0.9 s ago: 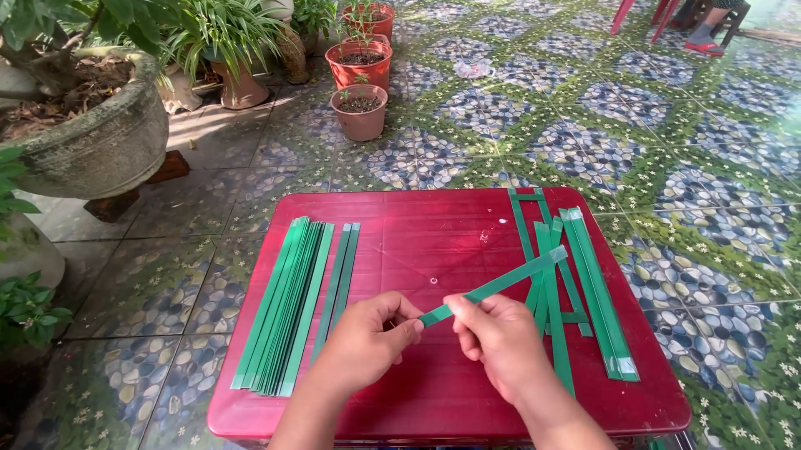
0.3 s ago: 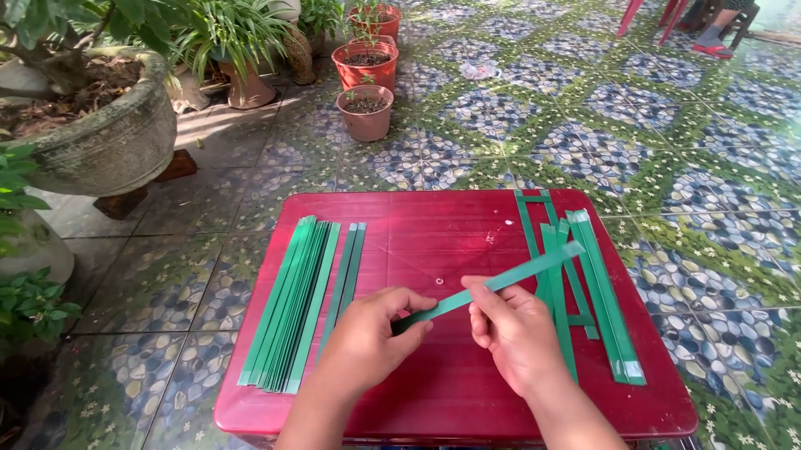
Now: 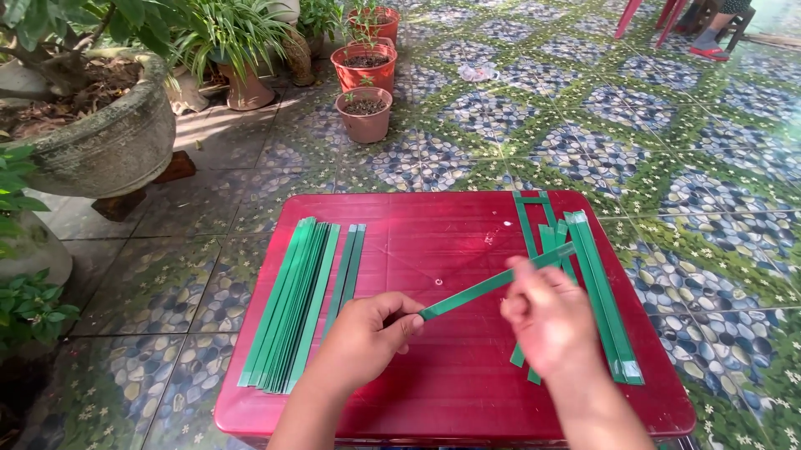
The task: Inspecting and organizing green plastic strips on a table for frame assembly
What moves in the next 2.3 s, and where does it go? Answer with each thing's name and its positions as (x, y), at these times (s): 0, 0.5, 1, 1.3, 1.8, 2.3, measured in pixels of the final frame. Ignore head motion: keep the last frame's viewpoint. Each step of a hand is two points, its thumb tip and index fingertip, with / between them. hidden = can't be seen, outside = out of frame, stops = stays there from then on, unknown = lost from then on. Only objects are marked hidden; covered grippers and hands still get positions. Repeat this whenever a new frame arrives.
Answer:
left hand: (417, 321)/(424, 327) (420, 319)/(427, 325) (420, 319)/(425, 325) (421, 321)/(428, 325) (423, 322)/(428, 326) (401, 290)/(404, 289)
right hand: (518, 264)/(522, 278) (486, 276)/(494, 300) (520, 265)/(518, 273) (466, 289)/(476, 312) (481, 280)/(495, 305) (512, 275)/(496, 270)

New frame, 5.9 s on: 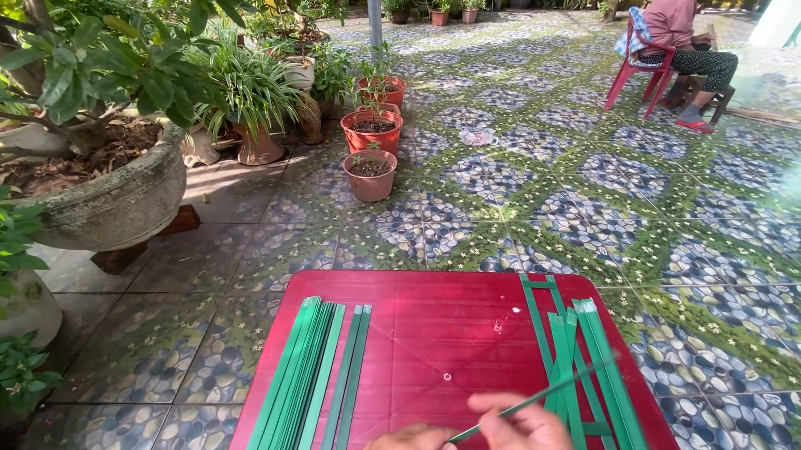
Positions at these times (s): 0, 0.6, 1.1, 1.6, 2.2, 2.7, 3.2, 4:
green plastic strip with pale tip: (526, 402) (504, 400) (511, 398) (505, 399) (508, 402) (553, 384) (557, 397) (557, 397)
right hand: (485, 413)/(478, 399) (499, 393)/(483, 406) (506, 386)/(494, 400) (506, 383)/(493, 398) (538, 373)/(535, 404) (534, 399)/(569, 433) (546, 384)/(561, 424) (512, 396)/(524, 429)

